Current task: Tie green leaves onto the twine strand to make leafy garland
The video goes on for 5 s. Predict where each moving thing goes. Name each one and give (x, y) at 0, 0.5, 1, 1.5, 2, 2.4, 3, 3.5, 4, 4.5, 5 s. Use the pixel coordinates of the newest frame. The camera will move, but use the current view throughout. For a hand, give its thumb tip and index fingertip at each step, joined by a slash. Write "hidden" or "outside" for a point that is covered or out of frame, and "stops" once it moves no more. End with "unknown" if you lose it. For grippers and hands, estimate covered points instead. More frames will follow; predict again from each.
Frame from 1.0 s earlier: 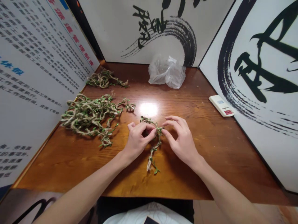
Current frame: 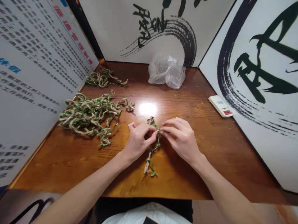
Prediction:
twine strand with green leaves: (158, 135) (159, 135) (159, 135) (157, 136) (155, 133) (157, 133) (158, 132) (158, 134) (156, 136) (146, 126) (153, 123)
left hand: (155, 132)/(155, 134) (155, 131)/(154, 134) (155, 131)/(155, 134) (154, 129)/(153, 132) (153, 127)/(152, 131) (157, 130)/(156, 129) (157, 130)/(155, 129) (156, 129)/(157, 130) (155, 131)/(154, 133) (145, 121)/(144, 124) (142, 120)/(142, 122)
right hand: (163, 132)/(160, 132) (166, 131)/(159, 124) (166, 129)/(164, 130) (162, 132)/(161, 134) (163, 132)/(163, 131) (163, 131)/(161, 132) (164, 129)/(160, 134) (163, 130)/(160, 133) (162, 133)/(158, 133) (170, 131)/(165, 134) (178, 118)/(175, 120)

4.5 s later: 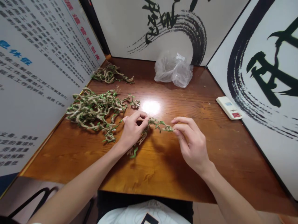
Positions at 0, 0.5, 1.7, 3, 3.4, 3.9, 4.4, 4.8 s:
twine strand with green leaves: (151, 124) (158, 121) (171, 116) (165, 125) (166, 123) (166, 118) (165, 125) (166, 125)
left hand: (149, 118)/(148, 122) (147, 117)/(147, 120) (142, 115)/(142, 117) (161, 129)/(161, 128) (159, 130)/(160, 121) (153, 120)/(153, 122) (158, 129)/(161, 126) (157, 126)/(157, 126)
right hand: (176, 130)/(170, 133) (184, 117)/(180, 119) (223, 112)/(218, 116) (174, 123)/(170, 128) (178, 121)/(174, 126) (178, 125)/(177, 115) (173, 129)/(168, 116) (171, 128)/(169, 129)

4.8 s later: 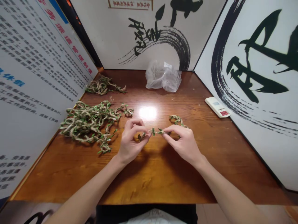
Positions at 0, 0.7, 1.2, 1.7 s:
twine strand with green leaves: (158, 131) (157, 134) (158, 137) (159, 137)
left hand: (149, 133)/(149, 133) (153, 135)/(154, 136) (155, 136)/(156, 138) (155, 136)/(157, 137)

